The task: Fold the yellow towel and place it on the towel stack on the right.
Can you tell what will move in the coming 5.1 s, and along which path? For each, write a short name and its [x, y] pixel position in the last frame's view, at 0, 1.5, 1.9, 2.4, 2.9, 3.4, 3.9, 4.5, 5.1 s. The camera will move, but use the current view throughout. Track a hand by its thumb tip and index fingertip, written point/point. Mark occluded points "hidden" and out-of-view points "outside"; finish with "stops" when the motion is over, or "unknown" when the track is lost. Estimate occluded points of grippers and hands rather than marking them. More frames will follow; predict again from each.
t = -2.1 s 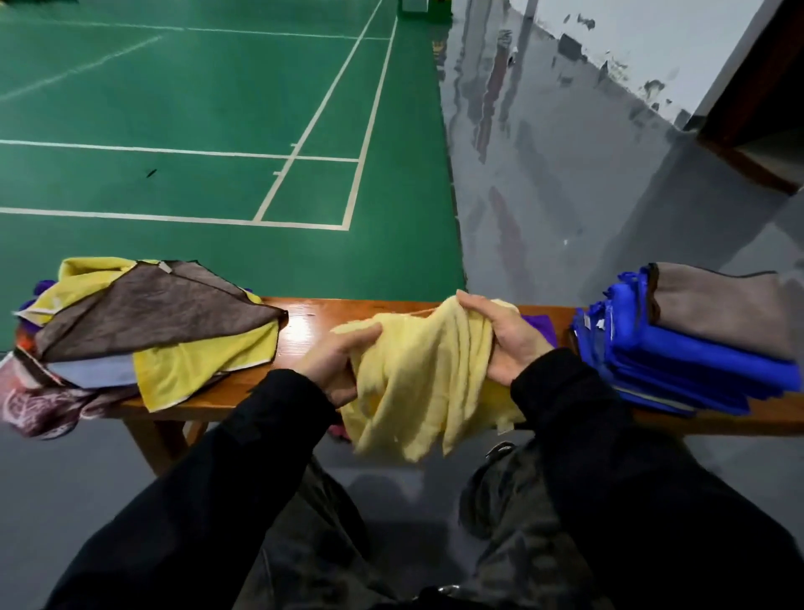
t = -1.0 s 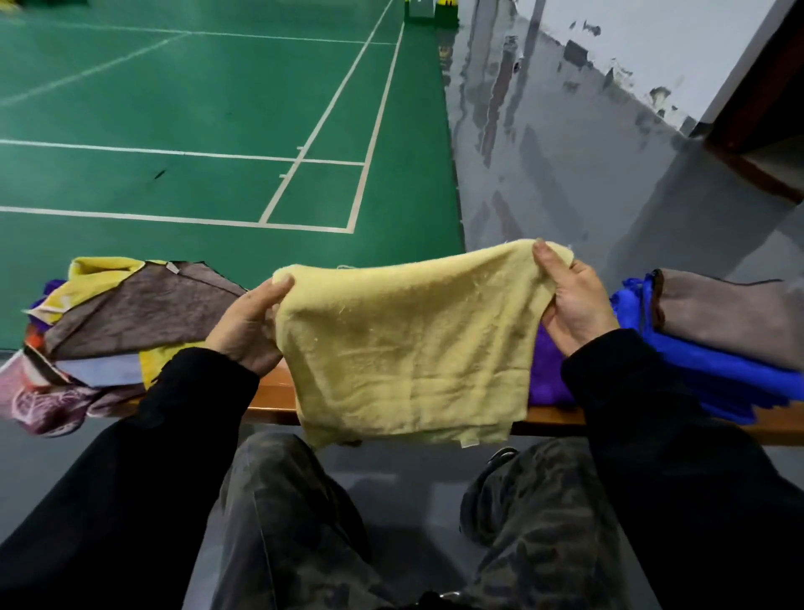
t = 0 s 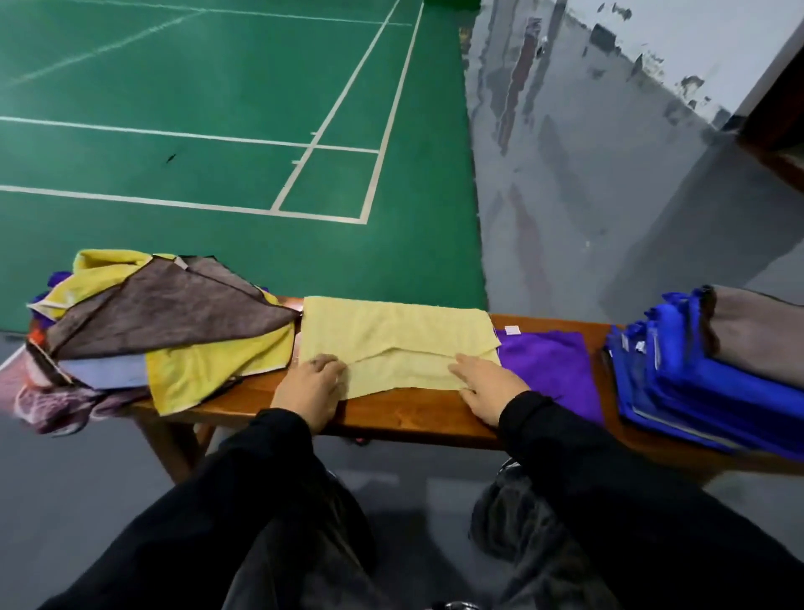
pale yellow towel: [398, 345] [394, 353] [375, 351] [387, 351] [390, 353] [389, 358] [390, 378] [393, 395] [392, 367]
left hand: [338, 392]/[338, 383] [316, 350]/[315, 350] [296, 343]/[293, 339] [294, 383]/[294, 382] [295, 419]/[303, 406] [293, 447]/[300, 411] [276, 452]/[283, 429] [289, 404]/[293, 411] [292, 331]/[290, 336]
right hand: [463, 389]/[451, 370] [440, 362]/[444, 337] [455, 328]/[449, 314] [479, 369]/[482, 366] [480, 398]/[483, 394] [459, 431]/[477, 403] [485, 450]/[480, 438] [496, 395]/[503, 403] [469, 311]/[481, 326]

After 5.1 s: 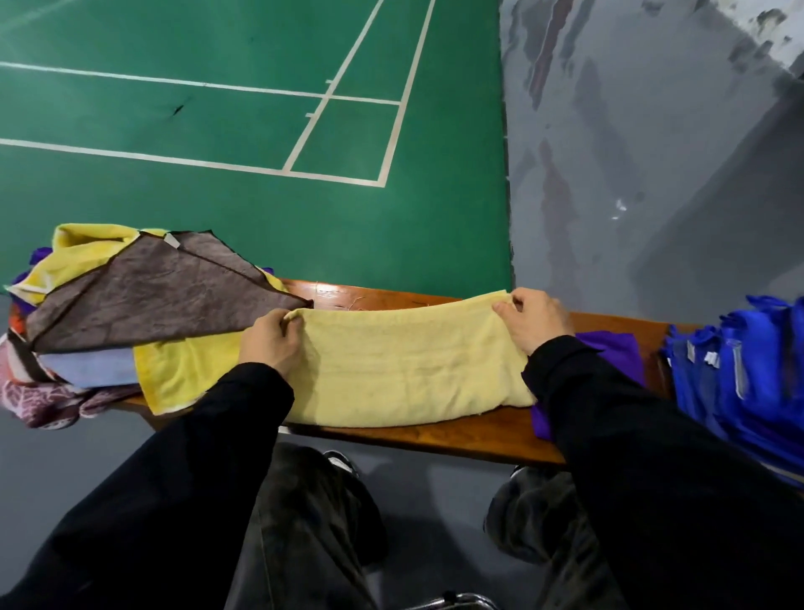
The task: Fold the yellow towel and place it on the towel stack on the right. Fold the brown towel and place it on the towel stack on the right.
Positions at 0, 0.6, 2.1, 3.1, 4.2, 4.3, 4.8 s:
pale yellow towel: [408, 362] [403, 368] [457, 364] [593, 360] [592, 388] stops
left hand: [296, 318]/[294, 322] [296, 384]/[282, 397] [491, 376]/[479, 352] [557, 353]/[560, 327] [285, 355]/[282, 336] [232, 351]/[231, 332] [255, 310]/[259, 283]
right hand: [500, 301]/[513, 319] [412, 402]/[412, 366] [548, 397]/[546, 378] [631, 336]/[644, 331] [366, 379]/[357, 353] [345, 391]/[335, 365] [365, 397]/[357, 373]

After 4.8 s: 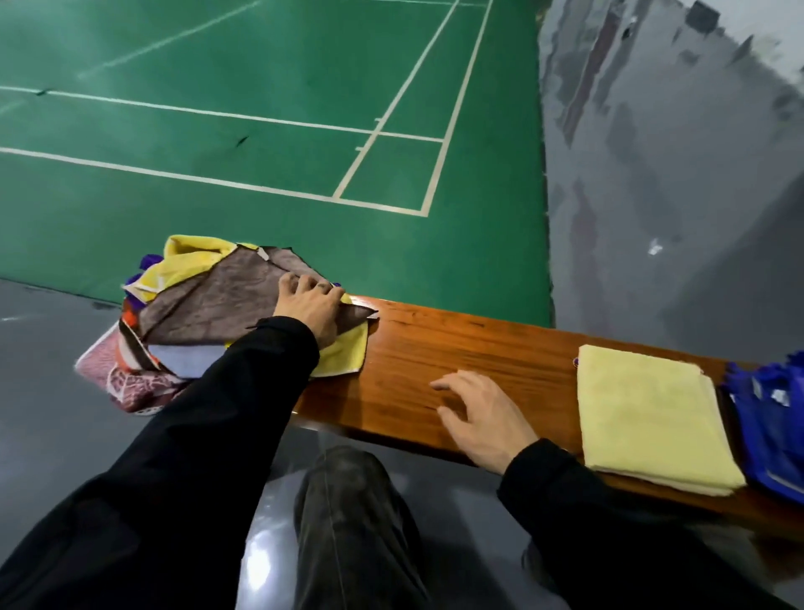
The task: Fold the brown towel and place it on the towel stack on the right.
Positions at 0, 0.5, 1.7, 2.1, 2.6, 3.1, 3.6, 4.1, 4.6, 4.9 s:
brown towel: [239, 299] [431, 333] [478, 401] [474, 379] [465, 381] [467, 375] [489, 418] [477, 389] [468, 392] [511, 384]
left hand: [333, 319]/[337, 295] [410, 328]/[418, 322] [410, 461]/[403, 454] [393, 357]/[390, 359] [399, 357]/[385, 342] [401, 456]/[413, 425] [474, 484]/[483, 467] [446, 384]/[440, 398] [450, 394]/[427, 366] [489, 387]/[455, 375]
right hand: [440, 406]/[431, 383] [414, 356]/[434, 263] [591, 446]/[584, 442] [560, 338]/[563, 346] [544, 345]/[558, 339] [433, 478]/[419, 396] [532, 453]/[519, 439] [512, 378]/[520, 393] [500, 377]/[513, 386] [531, 357]/[537, 364]

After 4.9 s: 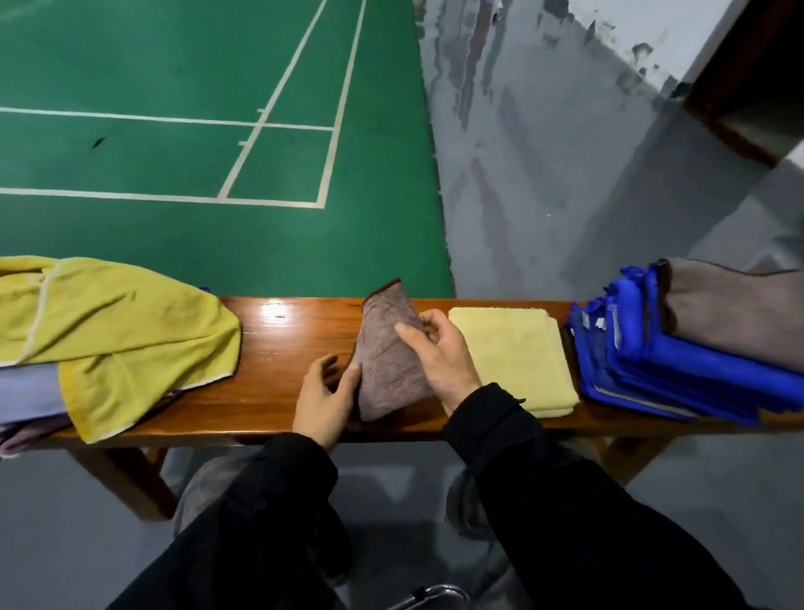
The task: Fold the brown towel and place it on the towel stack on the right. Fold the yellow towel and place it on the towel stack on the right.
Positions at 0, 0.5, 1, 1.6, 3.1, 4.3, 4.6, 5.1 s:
brown towel: [389, 353] [526, 359] [555, 353] [527, 372] stops
yellow towel with white trim: [119, 333] [119, 333] [119, 333] [124, 311] [388, 351] [376, 371] [359, 316] [357, 300]
left hand: [366, 360]/[341, 355] [492, 363]/[470, 318] [457, 364]/[469, 333] [136, 355]/[134, 332] [347, 255]/[395, 270] [234, 255]/[241, 303] [184, 189]/[193, 203] [172, 362]/[192, 337]
right hand: [395, 324]/[404, 329] [551, 337]/[578, 324] [487, 352]/[484, 322] [322, 408]/[308, 380] [463, 297]/[404, 322] [485, 262]/[481, 273] [504, 172]/[500, 180] [553, 301]/[523, 274]

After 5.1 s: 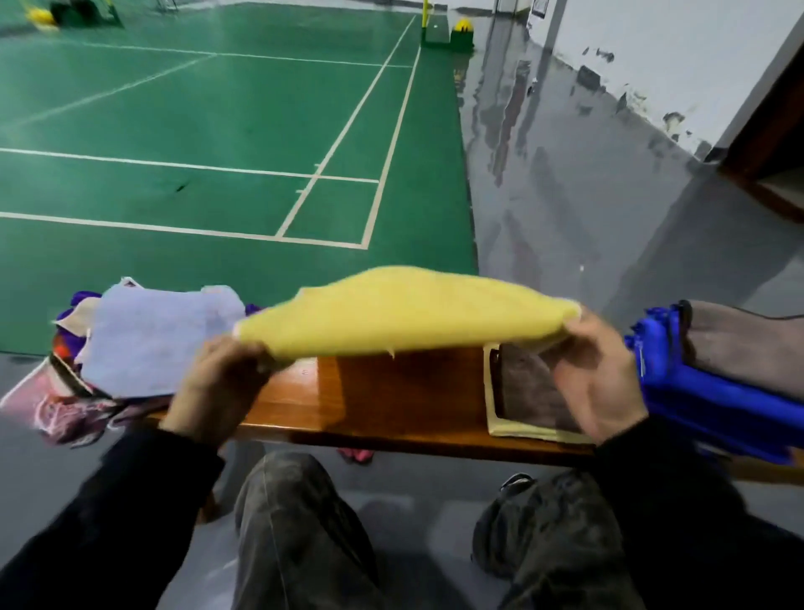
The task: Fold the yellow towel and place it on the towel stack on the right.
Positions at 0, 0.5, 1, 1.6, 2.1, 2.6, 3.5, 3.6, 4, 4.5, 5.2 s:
yellow towel with white trim: [404, 312] [390, 394] [388, 398] [386, 392] [367, 412] [378, 382] [397, 327] [402, 303] [387, 313] [383, 392] [372, 351]
left hand: [270, 346]/[275, 335] [303, 444]/[301, 459] [322, 411]/[288, 411] [331, 366]/[337, 335] [357, 364]/[383, 298] [332, 354]/[327, 350] [342, 347]/[325, 340] [330, 300]/[305, 296] [280, 348]/[285, 330] [286, 406]/[293, 402] [299, 353]/[280, 349]
right hand: [562, 320]/[537, 298] [506, 437]/[502, 443] [444, 419]/[452, 407] [434, 390]/[446, 361] [384, 374]/[349, 294] [431, 328]/[442, 336] [472, 210]/[467, 215] [505, 190]/[498, 189] [560, 305]/[544, 299] [497, 360]/[496, 368] [455, 317]/[468, 315]

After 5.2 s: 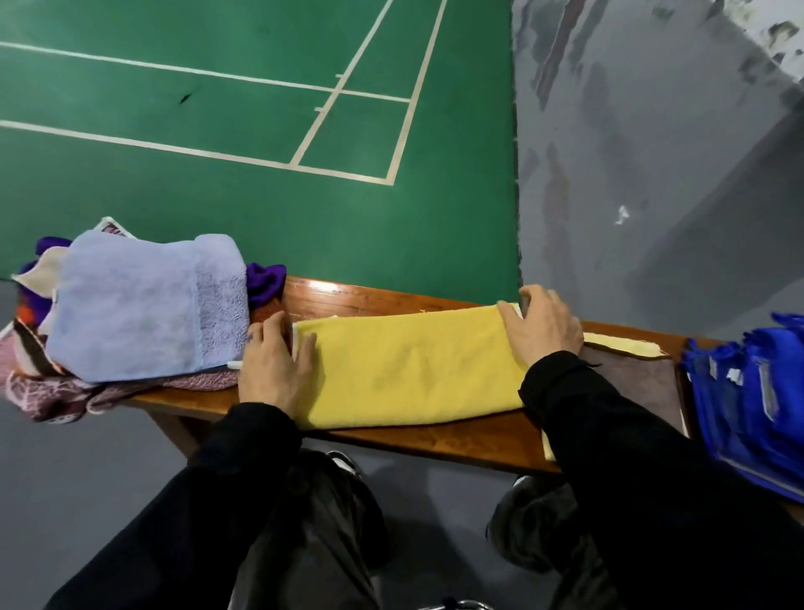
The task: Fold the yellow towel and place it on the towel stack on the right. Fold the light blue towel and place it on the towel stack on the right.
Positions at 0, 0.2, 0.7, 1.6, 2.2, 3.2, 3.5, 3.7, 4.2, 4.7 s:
yellow towel with white trim: [408, 367] [414, 369] [404, 395] [465, 394] [466, 415] [672, 415] [646, 431] stops
light blue towel: [148, 307] [148, 307] [148, 307] [148, 307] [148, 307] [148, 307] [148, 307] [148, 307] [131, 317] [219, 332]
left hand: [311, 337]/[288, 329] [322, 392]/[283, 389] [302, 383]/[295, 384] [529, 393]/[501, 345] [441, 399]/[434, 388] [615, 395]/[598, 360] [439, 368]/[432, 347] [259, 356]/[245, 340] [221, 334]/[216, 336] [315, 364]/[321, 349]
right hand: [507, 302]/[523, 299] [438, 368]/[439, 327] [401, 410]/[407, 371] [524, 370]/[523, 351] [480, 379]/[489, 376] [611, 390]/[609, 356] [467, 380]/[459, 347] [379, 393]/[371, 359] [375, 404]/[363, 373] [385, 359]/[379, 303]

